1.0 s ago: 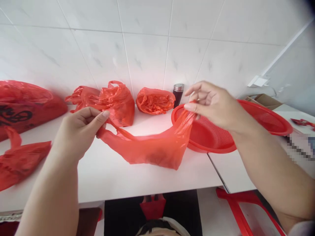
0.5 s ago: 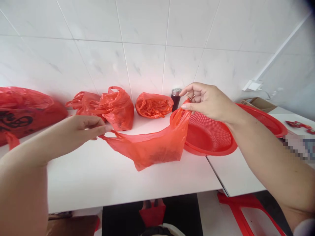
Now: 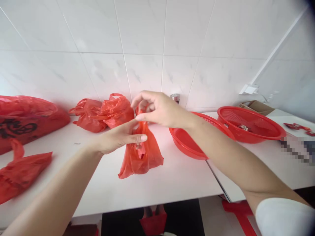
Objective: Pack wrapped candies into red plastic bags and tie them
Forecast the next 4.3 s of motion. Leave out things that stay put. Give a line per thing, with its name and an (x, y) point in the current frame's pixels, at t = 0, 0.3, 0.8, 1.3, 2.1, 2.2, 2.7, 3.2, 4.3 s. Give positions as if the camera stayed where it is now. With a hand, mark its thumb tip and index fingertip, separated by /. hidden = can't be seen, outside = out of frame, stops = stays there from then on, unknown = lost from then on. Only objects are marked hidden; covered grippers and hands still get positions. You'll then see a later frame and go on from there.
small red plastic bag: (141, 155) (140, 157) (140, 148) (141, 160) (137, 155) (138, 156) (142, 156) (143, 156) (136, 154)
left hand: (147, 136)/(149, 129) (139, 121)/(136, 132) (137, 138)/(140, 140) (136, 132)/(142, 127) (121, 141)/(128, 142) (124, 142)/(129, 140) (132, 146)/(137, 142) (133, 147)/(137, 144) (110, 147)/(108, 153)
right hand: (139, 118)/(134, 110) (135, 124)/(134, 115) (144, 122)/(138, 122) (140, 131)/(143, 138) (145, 149)/(152, 147) (145, 150)/(150, 148) (151, 145)/(154, 145) (153, 147)/(154, 146) (158, 141)/(161, 149)

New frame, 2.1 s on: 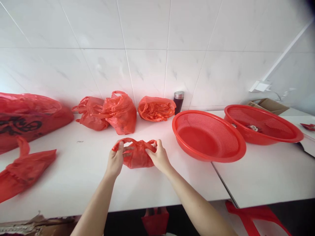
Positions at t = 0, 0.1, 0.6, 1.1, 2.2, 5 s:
left hand: (123, 141)/(130, 142) (126, 142)/(131, 139) (134, 145)/(139, 141) (136, 146)/(139, 143) (112, 146)/(110, 152) (153, 153)/(153, 147)
right hand: (147, 149)/(154, 147) (147, 150)/(153, 148) (154, 145)/(157, 145) (156, 146)/(157, 145) (161, 141)/(164, 150) (257, 139)/(271, 136)

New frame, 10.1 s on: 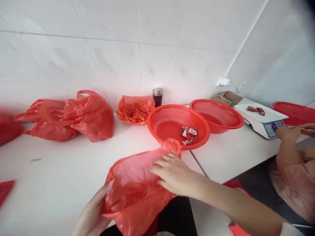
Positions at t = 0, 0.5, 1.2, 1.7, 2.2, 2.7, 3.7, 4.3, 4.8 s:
small red plastic bag: (140, 190) (146, 184) (153, 178) (145, 172) (142, 170) (149, 171) (143, 172) stops
handful of red wrapped candies: (188, 132) (188, 132) (181, 121) (156, 162) (156, 168) stops
few red wrapped candies: (188, 141) (188, 141) (188, 141) (188, 141) (188, 141) (187, 141) (144, 165) stops
red wrapped candy: hidden hidden hidden (185, 129) (185, 129) (185, 129) (185, 129) (186, 136) (187, 140)
right hand: (161, 186)/(151, 177) (176, 159)/(168, 151) (180, 130)/(173, 122) (164, 171)/(149, 165) (166, 165)/(154, 153) (187, 146)/(183, 138) (145, 169)/(136, 159) (178, 137)/(173, 121) (188, 146)/(183, 139)

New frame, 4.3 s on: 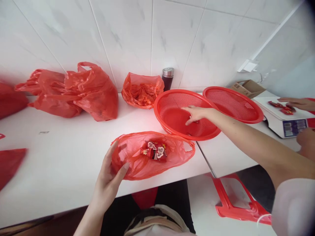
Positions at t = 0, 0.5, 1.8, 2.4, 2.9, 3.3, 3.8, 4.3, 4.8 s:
small red plastic bag: (148, 155) (147, 156) (144, 162) (144, 157) (144, 162) (135, 160) (117, 156) (125, 152) (127, 146)
few red wrapped candies: (149, 149) (149, 149) (149, 149) (149, 149) (145, 163) hidden hidden hidden hidden
red wrapped candy: (195, 125) (194, 129) (136, 149) hidden hidden hidden hidden hidden hidden
left hand: (128, 162)/(117, 142) (126, 161)/(113, 143) (119, 168)/(119, 166) (97, 164)/(97, 163) (118, 170)/(110, 159) (60, 137)/(63, 144) (33, 115)/(7, 138) (65, 123)/(62, 118) unknown
right hand: (186, 125)/(182, 108) (194, 135)/(189, 128) (144, 147)/(136, 142) (205, 165)/(194, 164) (194, 149)/(186, 153) (206, 101)/(213, 89) (185, 99)/(181, 77) (163, 84)/(155, 73) (177, 89)/(173, 82)

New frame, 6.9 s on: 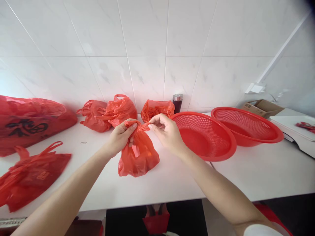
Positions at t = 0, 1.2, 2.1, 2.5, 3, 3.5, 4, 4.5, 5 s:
small red plastic bag: (138, 153) (139, 166) (135, 165) (136, 174) (142, 161) (142, 161) (143, 163) stops
left hand: (138, 123)/(140, 127) (132, 150)/(141, 145) (121, 142)/(126, 143) (135, 152)/(132, 162) (137, 146)/(134, 147) (135, 145)/(134, 146) (143, 151)/(145, 145) (143, 150)/(142, 153) (141, 150)/(143, 152)
right hand: (148, 126)/(148, 127) (139, 152)/(152, 153) (148, 151)/(156, 139) (140, 180)/(141, 166) (154, 153)/(152, 155) (155, 154)/(152, 152) (148, 153)/(149, 151) stops

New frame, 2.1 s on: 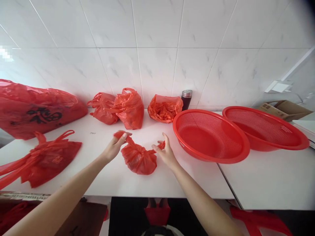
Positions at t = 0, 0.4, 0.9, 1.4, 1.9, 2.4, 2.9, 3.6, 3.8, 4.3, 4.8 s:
small red plastic bag: (140, 159) (141, 168) (147, 155) (147, 155) (148, 158) (148, 158) (148, 159) (135, 157) (138, 154) (144, 144) (146, 156)
left hand: (127, 135)/(132, 137) (140, 147)/(137, 155) (143, 140)/(139, 141) (141, 139)/(139, 140) (149, 146)/(150, 140) (148, 145)/(148, 148) (146, 144)/(148, 146) (118, 144)/(122, 148) (112, 139)/(107, 134) (143, 136)/(142, 139) (142, 135)/(146, 142)
right hand: (154, 146)/(162, 135) (144, 174)/(146, 160) (159, 149)/(157, 151) (160, 150)/(157, 148) (153, 148)/(154, 147) (154, 148)/(155, 148) (153, 147)/(155, 149) (157, 140)/(162, 148) (158, 140)/(158, 145) (153, 143)/(155, 137) (154, 142)/(150, 141)

